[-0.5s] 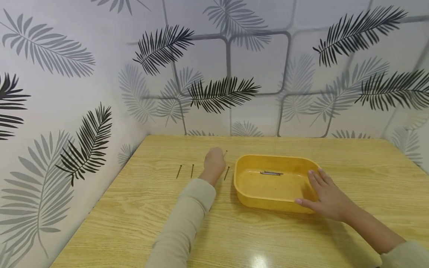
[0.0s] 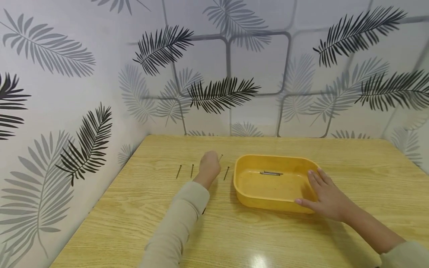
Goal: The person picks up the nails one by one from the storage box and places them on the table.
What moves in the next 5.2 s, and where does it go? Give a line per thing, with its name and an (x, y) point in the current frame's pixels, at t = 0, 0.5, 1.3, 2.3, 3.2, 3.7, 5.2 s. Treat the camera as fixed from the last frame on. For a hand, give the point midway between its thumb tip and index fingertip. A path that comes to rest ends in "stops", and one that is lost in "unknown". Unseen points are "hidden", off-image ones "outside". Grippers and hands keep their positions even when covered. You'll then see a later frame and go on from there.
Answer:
dark metal nail: (220, 158) (214, 162) (201, 168) (187, 167) (171, 167) stops
left hand: (215, 162) (210, 166) (199, 170) (186, 171) (171, 170) stops

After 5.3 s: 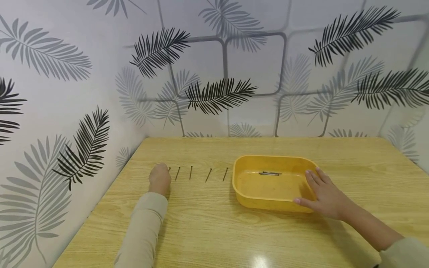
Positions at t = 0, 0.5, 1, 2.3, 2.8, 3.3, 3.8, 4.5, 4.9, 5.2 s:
left hand: (170, 171) (169, 170) (172, 165) (178, 160) (191, 156) (203, 153) (213, 151) (230, 150) (241, 153) (248, 157)

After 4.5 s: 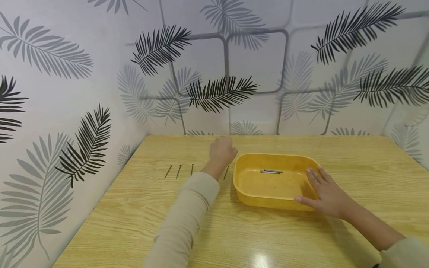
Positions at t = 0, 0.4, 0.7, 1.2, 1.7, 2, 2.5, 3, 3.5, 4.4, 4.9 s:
left hand: (231, 149) (242, 151) (249, 155) (255, 162) (261, 168) (262, 170) (262, 171) (262, 171) (264, 174) stops

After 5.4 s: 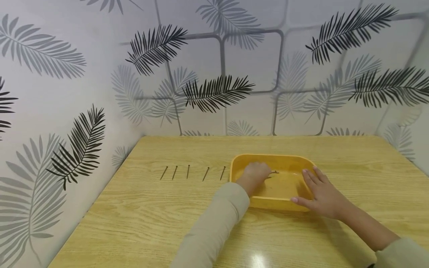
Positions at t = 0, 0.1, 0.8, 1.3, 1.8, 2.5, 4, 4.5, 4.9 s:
dark metal nail: (273, 173) (271, 171) (267, 162) (260, 155) (253, 149) (238, 146) (214, 153) (208, 157) (204, 162)
left hand: (259, 173) (259, 172) (256, 167) (251, 160) (244, 156) (233, 155) (210, 161) (205, 165) (202, 170)

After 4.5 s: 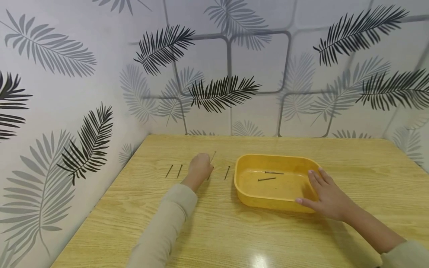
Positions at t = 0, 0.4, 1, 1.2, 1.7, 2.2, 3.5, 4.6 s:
dark metal nail: (212, 157) (208, 162) (202, 167) (201, 169) (199, 172) (196, 175) (190, 186) (190, 189)
left hand: (210, 164) (207, 169) (200, 175) (199, 176) (196, 179) (195, 181) (190, 190) (190, 192)

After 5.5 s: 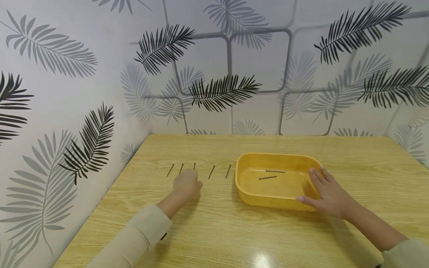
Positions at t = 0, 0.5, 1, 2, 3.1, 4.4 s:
left hand: (199, 181) (213, 174) (225, 170) (254, 172) (262, 173) (262, 175)

